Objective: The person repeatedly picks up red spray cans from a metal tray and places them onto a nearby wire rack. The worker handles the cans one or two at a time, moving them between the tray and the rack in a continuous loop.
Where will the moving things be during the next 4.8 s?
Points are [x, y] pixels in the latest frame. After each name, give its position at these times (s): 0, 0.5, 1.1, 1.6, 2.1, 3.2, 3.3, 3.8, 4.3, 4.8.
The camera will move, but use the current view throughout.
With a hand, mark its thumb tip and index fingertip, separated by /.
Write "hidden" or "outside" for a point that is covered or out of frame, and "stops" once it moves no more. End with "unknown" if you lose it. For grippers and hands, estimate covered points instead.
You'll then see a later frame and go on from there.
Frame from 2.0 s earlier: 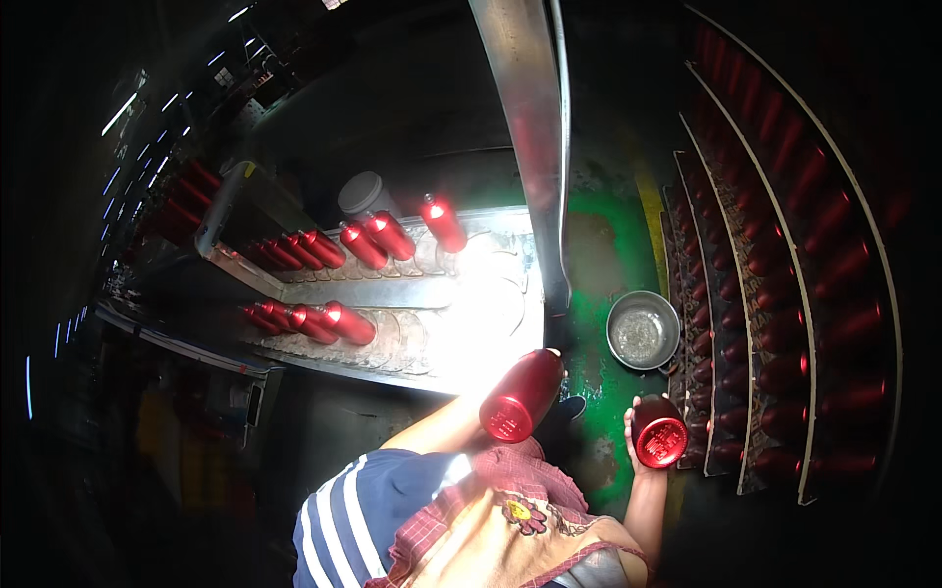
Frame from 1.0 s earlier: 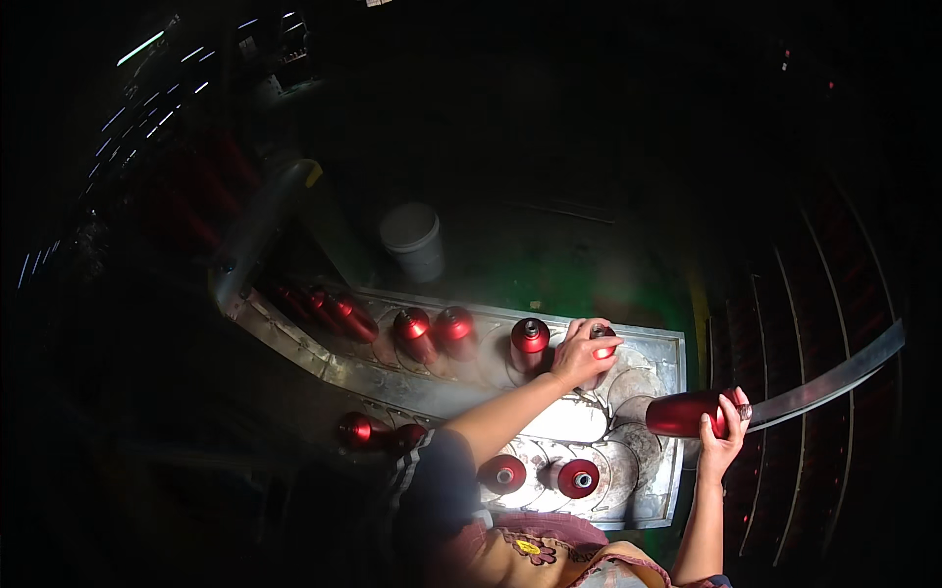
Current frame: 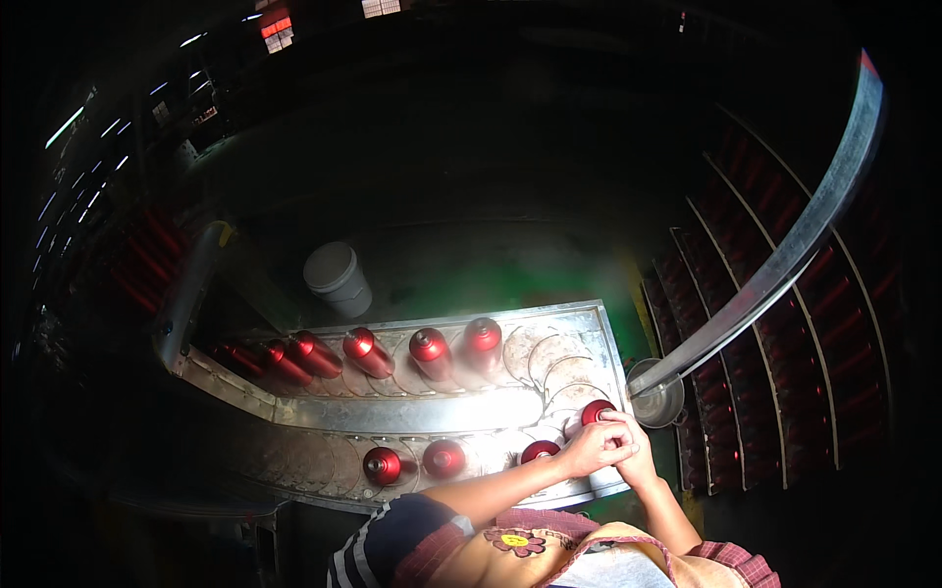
red metal bottle: hidden hidden [891, 278] [900, 291] [774, 342] [678, 456] [645, 488] [475, 485] [437, 453] [531, 488]
red metal bottle: hidden hidden hidden hidden [838, 372] [770, 458] [754, 478] [634, 487] [487, 454] [575, 475]
left hand: [632, 450]/[625, 451] [795, 449]/[794, 447] [899, 269]/[903, 249] [894, 271]/[901, 253] [748, 318]/[745, 317] [646, 428]/[655, 432] [620, 447]/[629, 450] [452, 452]/[442, 440] [455, 447]/[454, 438] [671, 455]/[682, 446]
right hand: [601, 446]/[604, 419] [788, 487]/[800, 466] unknown

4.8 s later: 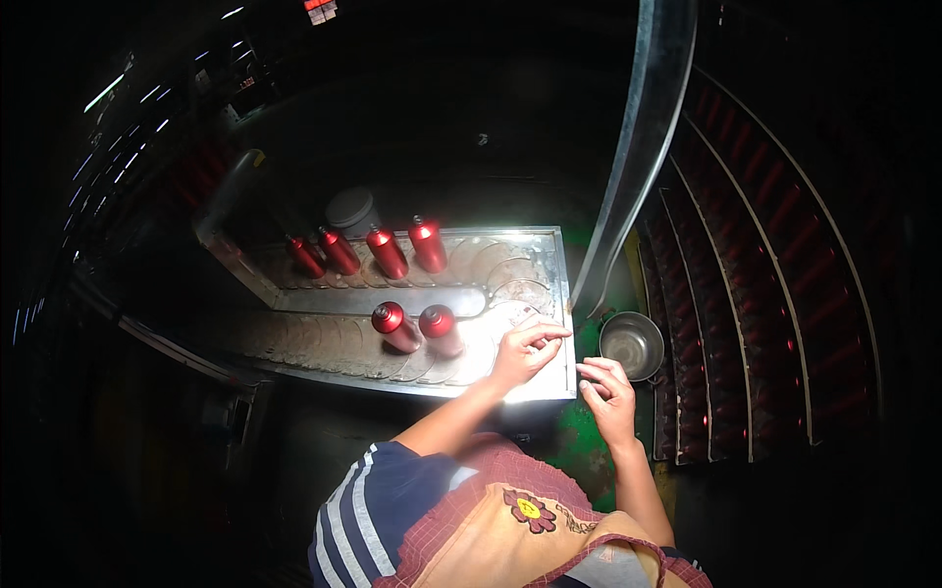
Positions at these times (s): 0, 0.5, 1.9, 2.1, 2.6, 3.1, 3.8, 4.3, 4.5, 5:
red metal bottle: hidden hidden [738, 279] [703, 265] [687, 259] [613, 367] [378, 236] [297, 232] stops
red metal bottle: hidden hidden [818, 295] [790, 278] [771, 275] [705, 393] [509, 274] [412, 216] [330, 225] [330, 225]
left hand: [555, 343]/[565, 332] [868, 215]/[879, 202] [701, 254]/[707, 260] [678, 266]/[684, 277] [667, 266]/[682, 280] [586, 327]/[594, 329] [395, 235]/[389, 223] [360, 259]/[354, 246] [370, 274]/[370, 261] [434, 217]/[444, 197]

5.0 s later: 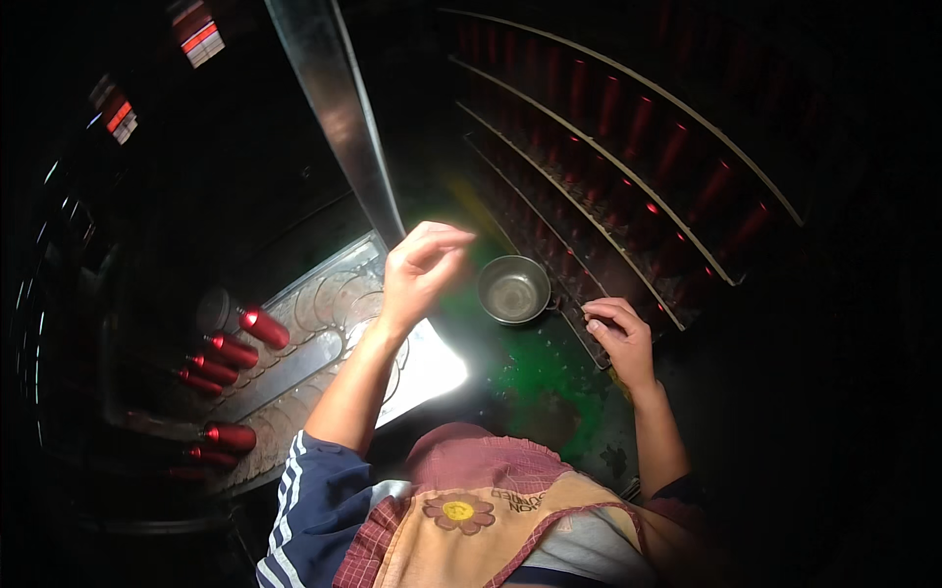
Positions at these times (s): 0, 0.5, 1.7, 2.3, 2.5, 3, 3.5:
red metal bottle: hidden [700, 96] [556, 189] [477, 206] [484, 231] [426, 326] [256, 276]
red metal bottle: hidden hidden [668, 206] [557, 213] [568, 231] [577, 331] [513, 320]
left hand: [461, 254]/[471, 239] [717, 84]/[723, 68] [555, 157]/[546, 158] [477, 206]/[495, 209] [474, 223]/[490, 227] [394, 280]/[405, 284] [252, 258]/[241, 246]
right hand: [595, 327]/[591, 312] [790, 173]/[799, 153] [707, 201]/[691, 185] [549, 210]/[531, 207] [566, 219]/[551, 213] [577, 321]/[558, 314] [538, 288]/[517, 277]

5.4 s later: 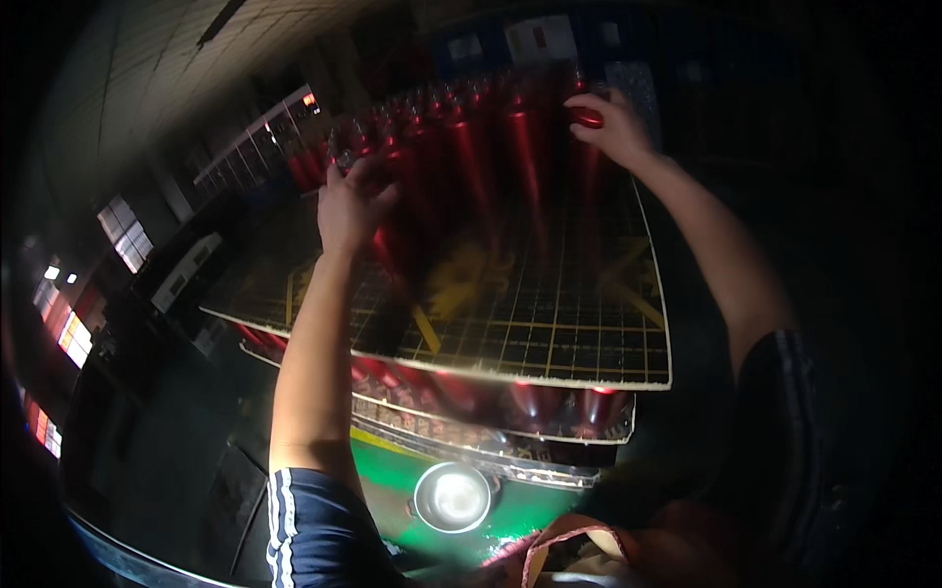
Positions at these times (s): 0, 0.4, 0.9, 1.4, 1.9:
red metal bottle: [386, 228] [300, 409] [345, 473] [373, 530] outside
red metal bottle: [592, 150] [474, 409] [375, 435] [437, 482] [499, 574]
left hand: [387, 191]/[373, 161] [240, 398]/[246, 378] [351, 472]/[367, 464] [360, 518]/[376, 506] outside
right hand: [574, 130]/[571, 106] [552, 327]/[512, 276] [377, 419]/[356, 429] [409, 471]/[396, 482] [468, 548]/[459, 556]

